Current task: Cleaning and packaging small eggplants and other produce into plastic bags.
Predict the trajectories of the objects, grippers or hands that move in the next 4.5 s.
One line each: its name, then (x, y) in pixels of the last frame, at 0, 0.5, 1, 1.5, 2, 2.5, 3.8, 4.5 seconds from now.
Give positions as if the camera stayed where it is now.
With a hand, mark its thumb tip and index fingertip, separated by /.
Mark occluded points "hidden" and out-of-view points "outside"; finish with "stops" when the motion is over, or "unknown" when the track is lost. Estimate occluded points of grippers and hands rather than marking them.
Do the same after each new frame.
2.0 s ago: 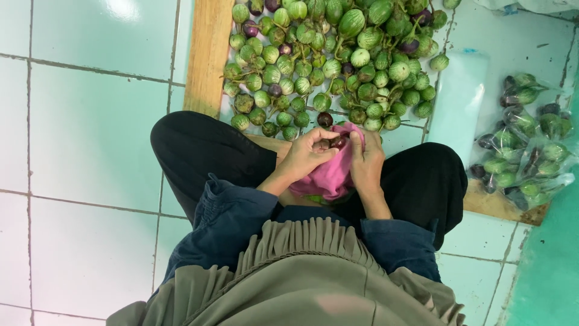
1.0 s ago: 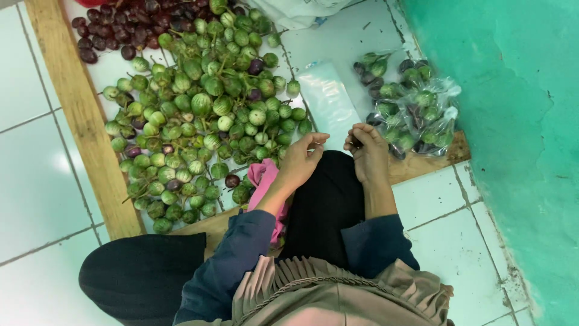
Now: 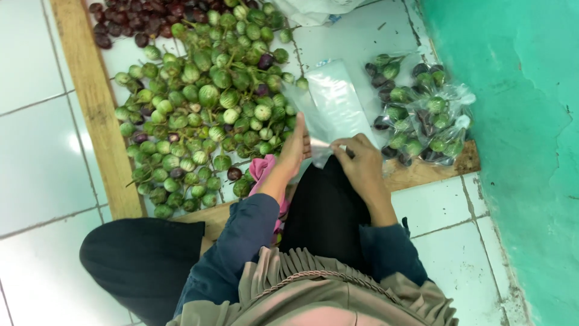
clear plastic bag: (312, 122) (269, 157) (274, 169) (172, 172) (171, 183) (182, 183) (173, 187) (163, 175)
dark reddish-brown fruit: hidden hidden hidden hidden hidden hidden (197, 202) (188, 194)
left hand: (301, 118)/(311, 133) (262, 138)/(261, 142) (243, 145)/(242, 149) (103, 168)/(128, 161) (96, 180)/(110, 171) (197, 187)/(208, 184) (204, 182)/(213, 179) (188, 185)/(203, 179)
right hand: (334, 149)/(334, 146) (281, 193)/(294, 189) (300, 122)/(305, 124) (351, 110)/(361, 105) (243, 189)/(239, 181) (220, 188)/(228, 193) (196, 207)/(196, 188) (170, 195)/(147, 185)

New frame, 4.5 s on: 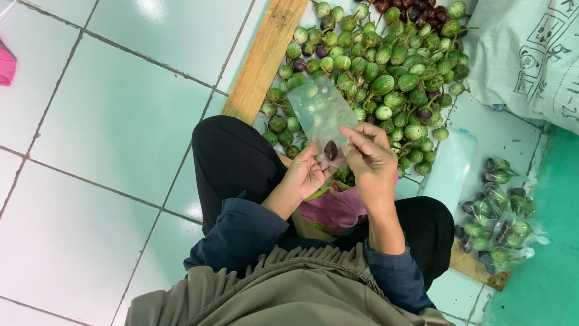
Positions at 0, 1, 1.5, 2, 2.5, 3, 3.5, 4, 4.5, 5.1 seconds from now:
pink cloth: (335, 206) (335, 206) (335, 206) (335, 206) (335, 206) (335, 206) (335, 206) (346, 202) (348, 199) (352, 197)
clear plastic bag: (324, 120) (319, 127) (319, 142) (351, 147) (360, 150) (345, 145) (328, 139) (307, 133) stops
dark reddish-brown fruit: (331, 150) (336, 155) (331, 158) (330, 165) (341, 164) hidden hidden hidden (282, 137) (282, 137)
left hand: (314, 138)/(328, 143) (330, 157)/(315, 125) (321, 161)/(325, 149) (334, 168)/(331, 164) (336, 171)/(337, 160) (320, 142)/(322, 125) (324, 133)/(321, 119) (331, 163)/(336, 155) (340, 155)/(342, 153) (345, 156)/(342, 150)
right hand: (349, 147)/(347, 127) (343, 159)/(331, 128) (344, 157)/(332, 132) (340, 162)/(339, 134) (354, 161)/(361, 132) (367, 141)/(378, 110) (365, 150)/(367, 137) (382, 178)/(393, 176) (378, 175)/(381, 179) (384, 171)/(385, 175)

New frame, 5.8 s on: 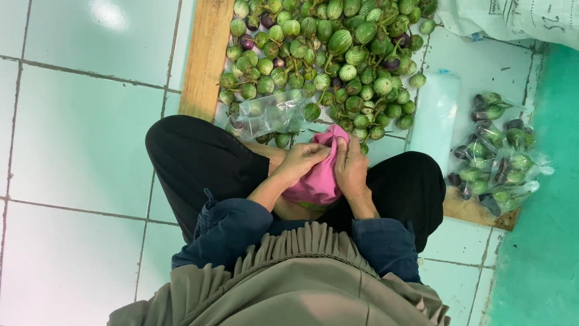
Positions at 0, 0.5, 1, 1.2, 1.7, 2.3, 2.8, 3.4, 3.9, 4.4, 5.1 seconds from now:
dark reddish-brown fruit: hidden hidden (316, 149) (329, 145) (327, 148) (331, 142) (325, 139) (324, 136) (324, 134) (328, 138) (324, 141)
left hand: (328, 150)/(332, 151) (325, 148)/(330, 141) (330, 157)/(330, 136) (335, 155)/(337, 136) (331, 156)/(338, 141) (329, 149)/(333, 132) (322, 142)/(326, 130) (325, 148)/(329, 137) (324, 141)/(327, 126) (325, 142)/(325, 131) (326, 150)/(328, 131)
right hand: (340, 141)/(342, 137) (337, 144)/(337, 138) (328, 141)/(334, 143) (345, 137)/(344, 142) (346, 139)/(343, 142) (352, 136)/(347, 135) (332, 148)/(338, 151) (326, 147)/(330, 132) (345, 140)/(344, 133) (339, 142)/(339, 140) (334, 144)/(339, 147)

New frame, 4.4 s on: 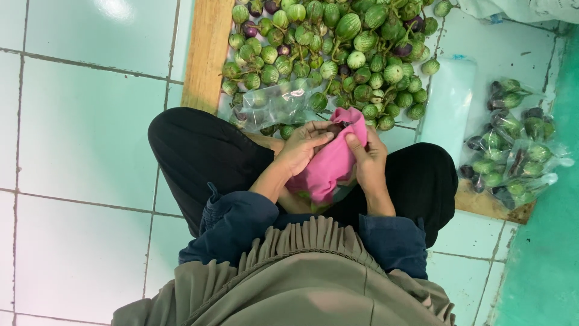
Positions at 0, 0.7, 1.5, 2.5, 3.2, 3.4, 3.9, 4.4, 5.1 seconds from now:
pink cloth: (331, 160) (329, 163) (326, 177) (326, 177) (326, 177) (326, 177) (326, 177) (332, 175) (334, 170)
clear plastic bag: (275, 104) (275, 104) (275, 104) (284, 112) (306, 144) (307, 145) (295, 102) (294, 55) (312, 54)
dark reddish-brown fruit: (241, 116) (241, 116) (241, 116) hidden hidden hidden hidden (272, 96) (261, 84)
dark reddish-brown fruit: (334, 129) (330, 133) (341, 137) (348, 128) (334, 132) (331, 130) (276, 116) (272, 87) (270, 77)
left hand: (331, 133)/(331, 122) (333, 142)/(334, 122) (338, 144)/(336, 118) (320, 95)/(317, 97) (328, 134)/(324, 132) (326, 135)/(322, 133) (275, 82)/(277, 81) (274, 19)/(276, 14) (294, 126)/(299, 113)
right hand: (346, 134)/(346, 132) (340, 135)/(346, 139) (342, 137)/(342, 129) (350, 132)/(350, 121) (330, 140)/(336, 124) (329, 141)/(338, 122) (345, 113)/(342, 104) (354, 140)/(366, 135) (359, 142)/(365, 143)

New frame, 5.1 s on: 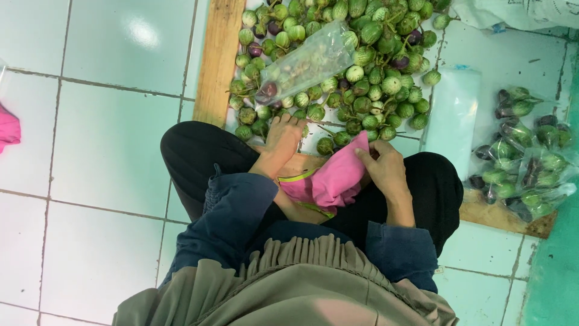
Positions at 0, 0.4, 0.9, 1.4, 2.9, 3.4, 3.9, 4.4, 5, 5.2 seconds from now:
pink cloth: (335, 177) (337, 163) (320, 171) (323, 164) (326, 166) (322, 169) (351, 160) (325, 169) (322, 168) (329, 167)
small round green eggplant: (309, 130) (314, 128) (317, 139) (319, 151) (323, 152) (316, 148) (318, 136) (323, 151) (324, 144) (324, 142)
left hand: (298, 136)/(303, 123) (322, 132)/(313, 117) (329, 148)/(334, 150) (327, 141)/(329, 147) (327, 146)/(329, 142) (318, 140)/(322, 142) (317, 132)/(320, 124) (325, 147)/(330, 146) (324, 140)/(319, 143) (327, 137)/(326, 131)
right hand: (358, 149)/(365, 150) (375, 138)/(373, 127) (334, 145)/(336, 139) (333, 146)/(335, 131) (335, 146)/(334, 140) (329, 151)/(328, 140) (389, 132)/(387, 132) (333, 145)/(332, 138) (336, 142)/(334, 143) (354, 138)/(347, 130)

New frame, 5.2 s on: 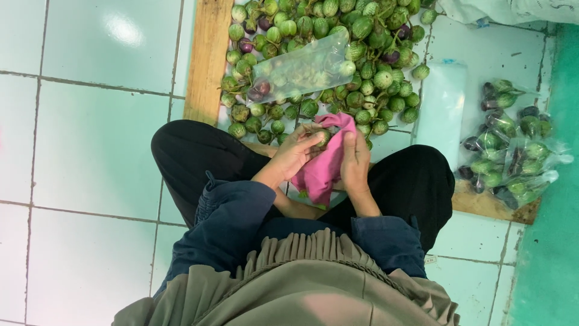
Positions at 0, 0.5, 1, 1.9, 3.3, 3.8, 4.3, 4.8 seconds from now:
clear plastic bag: (300, 67) (300, 67) (300, 67) (300, 67) (305, 71) (277, 76) (260, 64) (282, 101)
small round green eggplant: (321, 138) (321, 141) (317, 145) (327, 148) hidden hidden hidden hidden
left hand: (323, 133)/(321, 128) (325, 147)/(330, 134) (329, 155)/(324, 138) (329, 156)/(330, 138) (312, 77)/(309, 77) (263, 71)/(253, 72) (248, 44)/(246, 24) (325, 133)/(335, 132)
right hand: (350, 134)/(342, 126) (330, 137)/(328, 132) (322, 137)/(325, 132) (340, 146)/(345, 142) (322, 60)/(323, 74) (290, 71)/(289, 80) (335, 120)/(333, 115) (352, 145)/(362, 144)

